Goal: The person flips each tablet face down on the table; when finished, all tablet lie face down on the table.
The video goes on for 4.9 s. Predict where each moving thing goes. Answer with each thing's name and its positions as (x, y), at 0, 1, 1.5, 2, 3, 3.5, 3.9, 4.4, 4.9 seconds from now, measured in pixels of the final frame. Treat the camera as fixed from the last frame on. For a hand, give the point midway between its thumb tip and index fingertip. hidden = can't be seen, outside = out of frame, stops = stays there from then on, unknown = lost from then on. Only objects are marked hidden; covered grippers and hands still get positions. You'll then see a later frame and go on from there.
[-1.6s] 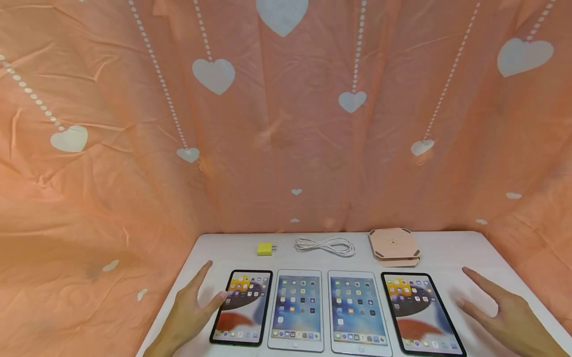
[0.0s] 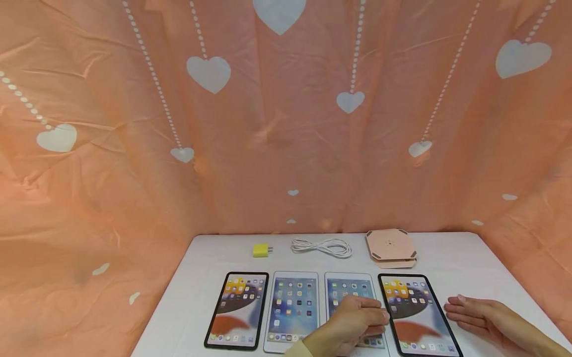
large black-bezel tablet with gray back: (418, 314) (430, 314) (414, 306) (403, 304) (419, 313) stops
left hand: (383, 313) (402, 323) (414, 308) (402, 305) unknown

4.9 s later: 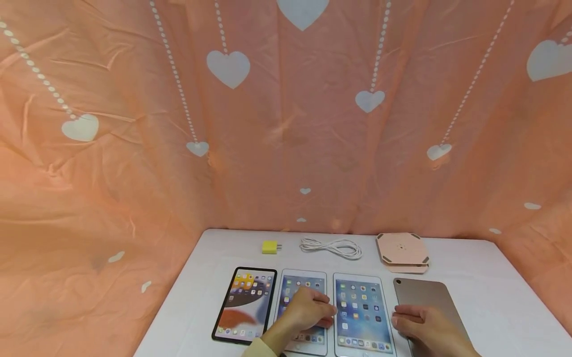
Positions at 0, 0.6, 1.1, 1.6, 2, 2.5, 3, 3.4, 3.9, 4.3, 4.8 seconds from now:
white tablet with gold back: (363, 315) (364, 315) (374, 316) (361, 308) (351, 307) (352, 310) (361, 310) stops
left hand: (331, 306) (338, 308) (353, 314) (361, 306) (344, 303) (331, 305) (338, 310) (341, 316) (343, 313) (341, 310) (343, 315)

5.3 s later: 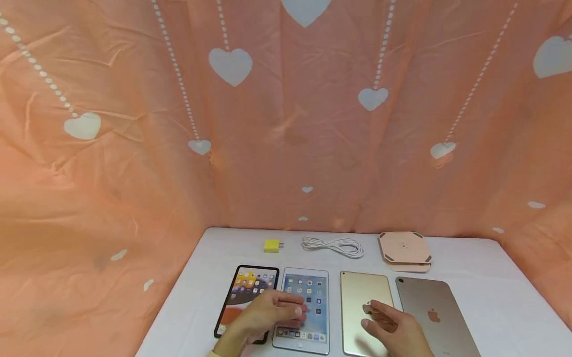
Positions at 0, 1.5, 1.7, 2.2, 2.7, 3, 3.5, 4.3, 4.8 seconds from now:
white tablet with gold back: (303, 308) (304, 309) (304, 309) (311, 302) (311, 294) (304, 299) (304, 299) (306, 302) (308, 303)
left hand: (301, 307) (285, 305) (287, 306) (309, 303) (308, 296) (294, 291) (284, 286) (281, 296) (286, 301)
right hand: (363, 311) (326, 309) (330, 305) (315, 299) (308, 303) (303, 310) (305, 315) (311, 321) (312, 322)

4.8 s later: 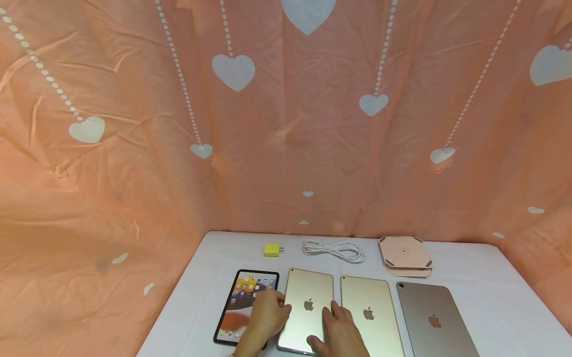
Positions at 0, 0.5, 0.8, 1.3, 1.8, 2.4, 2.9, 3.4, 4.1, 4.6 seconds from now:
left hand: (287, 305) (287, 308) (287, 307) (287, 306) (287, 313) (232, 303) (214, 303) (227, 302) (233, 303) (250, 301)
right hand: (313, 326) (314, 326) (314, 326) (314, 325) (315, 321) (293, 310) (276, 309) (267, 310) (271, 308) (247, 311)

